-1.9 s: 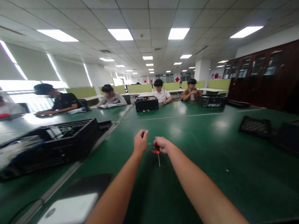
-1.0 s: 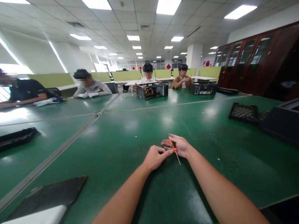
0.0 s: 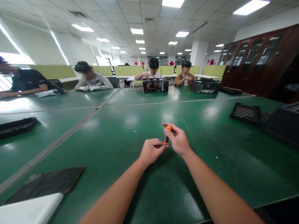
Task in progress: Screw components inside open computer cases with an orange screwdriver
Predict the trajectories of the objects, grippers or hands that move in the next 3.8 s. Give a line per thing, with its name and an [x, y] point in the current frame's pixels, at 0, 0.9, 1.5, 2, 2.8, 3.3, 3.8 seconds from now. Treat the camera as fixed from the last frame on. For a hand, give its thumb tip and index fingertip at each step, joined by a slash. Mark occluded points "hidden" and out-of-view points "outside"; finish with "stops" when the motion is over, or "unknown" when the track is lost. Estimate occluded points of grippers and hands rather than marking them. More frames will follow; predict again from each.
orange and black screwdriver: [167, 137] [165, 137] [166, 136] [166, 136] [164, 143] stops
left hand: [168, 146]/[167, 150] [166, 146]/[165, 150] [164, 144]/[165, 148] [164, 144]/[164, 149] [153, 134]/[155, 130] [154, 135]/[157, 132] [154, 135]/[157, 133]
right hand: [164, 130]/[162, 126] [164, 134]/[162, 129] [166, 133]/[164, 128] [164, 134]/[163, 129] [160, 146]/[161, 145] [158, 146]/[159, 147] [159, 147]/[159, 149]

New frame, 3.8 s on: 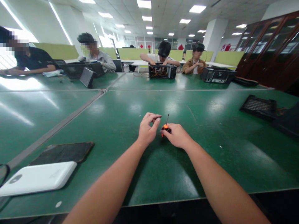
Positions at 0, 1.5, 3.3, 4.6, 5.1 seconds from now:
orange and black screwdriver: [166, 127] [167, 124] [273, 194] [245, 170] hidden
open black computer case with yellow-labelled power supply: [288, 121] [288, 121] [177, 130] [172, 131] [173, 131]
left hand: [159, 119]/[162, 118] [160, 120]/[163, 119] [145, 105]/[149, 111] [159, 116]/[161, 119] [169, 140]/[168, 132]
right hand: [162, 131]/[163, 133] [163, 129]/[162, 130] [275, 190]/[247, 180] [236, 168]/[232, 163] unknown

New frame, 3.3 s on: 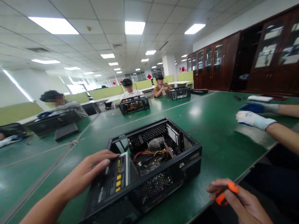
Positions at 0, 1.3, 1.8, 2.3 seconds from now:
orange and black screwdriver: [228, 192] [221, 173] hidden hidden
left hand: [109, 157]/[119, 157] [129, 158]/[133, 160] [143, 179]/[143, 170] [142, 192]/[143, 171]
right hand: [225, 188]/[213, 187] [213, 175]/[211, 171] unknown

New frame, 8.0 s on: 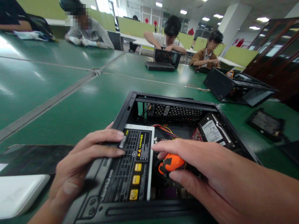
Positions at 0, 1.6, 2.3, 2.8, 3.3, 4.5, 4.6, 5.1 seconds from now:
orange and black screwdriver: [171, 164] outside [174, 161] [61, 118] [117, 131] [158, 132] [158, 132] [160, 138]
open black computer case with yellow-labelled power supply: [166, 161] [206, 169] [113, 129] outside outside stops
left hand: [94, 170]/[118, 155] [191, 174]/[181, 161] [141, 121]/[142, 114] outside [120, 91]/[118, 87] [155, 132]/[152, 127] [155, 132]/[153, 126] [160, 142]/[158, 134]
right hand: [175, 173]/[153, 157] [281, 129]/[266, 118] [158, 135]/[172, 119] [16, 89]/[34, 94] [98, 114]/[101, 115] [175, 142]/[170, 141] [175, 141]/[171, 142] [176, 142]/[173, 142]

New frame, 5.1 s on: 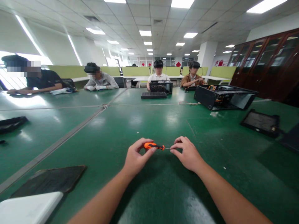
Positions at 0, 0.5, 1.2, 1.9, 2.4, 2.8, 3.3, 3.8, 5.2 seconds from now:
orange and black screwdriver: [156, 147] [158, 155] [157, 156] [156, 156] [157, 157] stops
left hand: [155, 149]/[154, 144] [159, 160]/[158, 158] [157, 161]/[156, 159] [156, 160]/[155, 159] [157, 161]/[156, 159] [156, 160]/[156, 158] [156, 160]/[156, 159] [158, 159]/[156, 158] [157, 163]/[156, 162]
right hand: [172, 150]/[170, 151] [173, 148]/[171, 149] [174, 151]/[172, 152] [174, 153]/[172, 153] [174, 151]/[173, 153] [174, 159]/[172, 159] [174, 158]/[173, 159] [175, 158]/[173, 159] [175, 152]/[174, 153]

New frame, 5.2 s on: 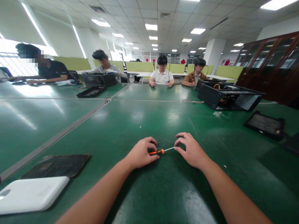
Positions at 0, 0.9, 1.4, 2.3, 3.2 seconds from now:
right hand: [176, 147]/[175, 148] [176, 149]/[176, 150] [176, 152]/[175, 152] [176, 150]/[175, 151] [177, 153]/[176, 155]

